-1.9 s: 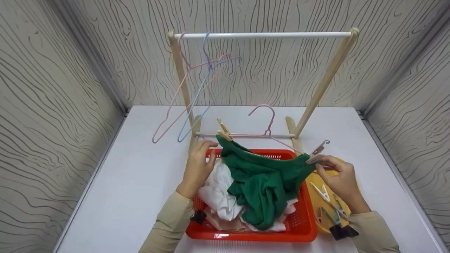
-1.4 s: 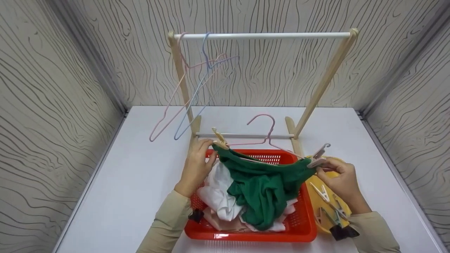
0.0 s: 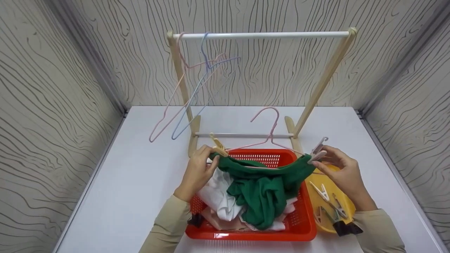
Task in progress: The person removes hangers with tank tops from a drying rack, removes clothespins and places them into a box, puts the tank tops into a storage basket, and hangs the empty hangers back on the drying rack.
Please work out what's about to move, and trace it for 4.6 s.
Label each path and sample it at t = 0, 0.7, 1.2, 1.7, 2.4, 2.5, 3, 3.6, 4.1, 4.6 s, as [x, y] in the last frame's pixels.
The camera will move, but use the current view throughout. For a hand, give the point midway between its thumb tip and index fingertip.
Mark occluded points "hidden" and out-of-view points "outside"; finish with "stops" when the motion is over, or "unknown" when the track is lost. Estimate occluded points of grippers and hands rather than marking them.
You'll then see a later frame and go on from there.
pale pink clothespin: [318, 152] [319, 154] [319, 156] [319, 157] [323, 156] [325, 154] [323, 157] [324, 172] [319, 177] [316, 184]
right hand: [321, 163] [320, 161] [320, 163] [318, 164] [325, 162] [327, 161] [328, 164] [327, 175] [320, 185] [317, 191]

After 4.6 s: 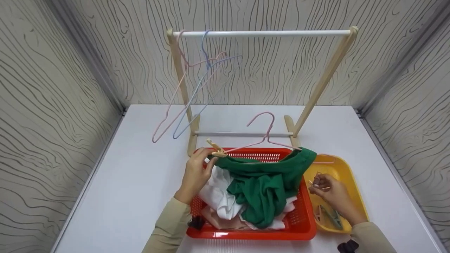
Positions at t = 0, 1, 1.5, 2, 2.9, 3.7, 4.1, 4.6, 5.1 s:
green tank top: [262, 184] [262, 184] [262, 184] [262, 184] [262, 185] [261, 185] [259, 186] [257, 191] [258, 193]
pale pink clothespin: [316, 183] [315, 192] stops
right hand: [316, 190] [317, 203] [318, 203] [319, 199] [301, 186] [275, 179] [259, 174] [244, 165] [229, 158]

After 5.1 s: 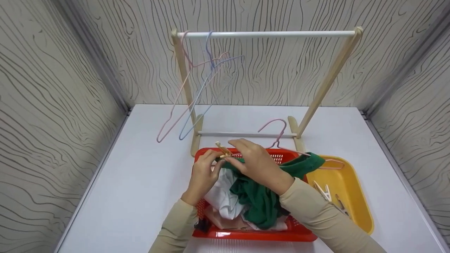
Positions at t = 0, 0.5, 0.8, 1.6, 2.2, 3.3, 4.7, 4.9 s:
pale yellow clothespin: [224, 150] [225, 151] [225, 152] [224, 154] [225, 154] [240, 165] [288, 170] [295, 169]
right hand: [232, 158] [226, 158] [226, 160] [225, 161] [225, 162] [240, 173] [289, 177] [296, 177]

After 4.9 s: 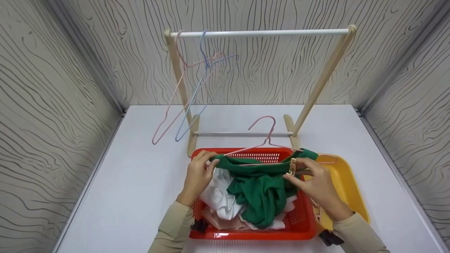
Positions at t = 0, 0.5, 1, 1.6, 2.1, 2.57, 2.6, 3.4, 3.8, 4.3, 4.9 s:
pale yellow clothespin: [292, 167] [302, 170] [315, 171] [325, 174] [330, 173] [332, 171] [331, 171] [331, 179] [330, 183] stops
right hand: [293, 176] [302, 178] [314, 179] [324, 182] [328, 182] [329, 176] [329, 176] [335, 184] [334, 184] [333, 181] [330, 177]

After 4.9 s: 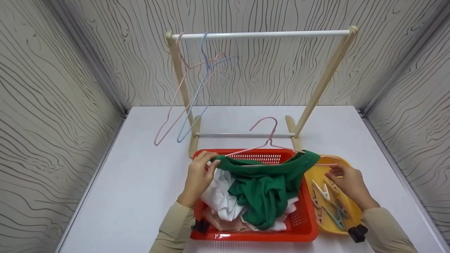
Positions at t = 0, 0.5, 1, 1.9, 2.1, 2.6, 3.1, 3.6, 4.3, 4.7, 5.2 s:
pink wire hanger: [269, 154] [268, 154] [269, 156] [267, 157] [267, 158] [261, 158] [252, 160] [250, 159] [239, 155] [238, 150] [241, 152]
left hand: [226, 164] [225, 164] [226, 165] [225, 165] [226, 165] [230, 163] [234, 163] [231, 163] [222, 159] stops
right hand: [332, 179] [333, 172] [326, 168] [316, 168] [315, 168] [311, 170] [300, 172] [306, 170] [328, 170] [321, 175] [294, 193]

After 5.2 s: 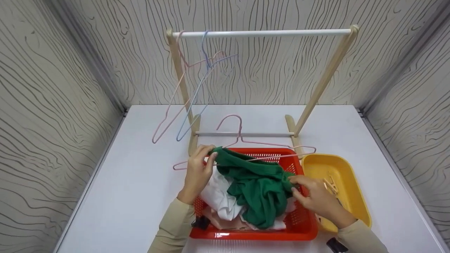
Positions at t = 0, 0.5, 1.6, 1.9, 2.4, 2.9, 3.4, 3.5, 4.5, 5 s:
pink wire hanger: [241, 151] [248, 157] [255, 160] [256, 159] [257, 162] [259, 164] [259, 165] [260, 165] [279, 165] [290, 162]
left hand: [223, 157] [231, 163] [237, 165] [238, 165] [240, 166] [242, 167] [241, 167] [241, 168] [237, 167] [228, 161]
right hand: [294, 192] [277, 207] [288, 200] [291, 191] [304, 177] [303, 175] [303, 177] [304, 177] [325, 175] [340, 173]

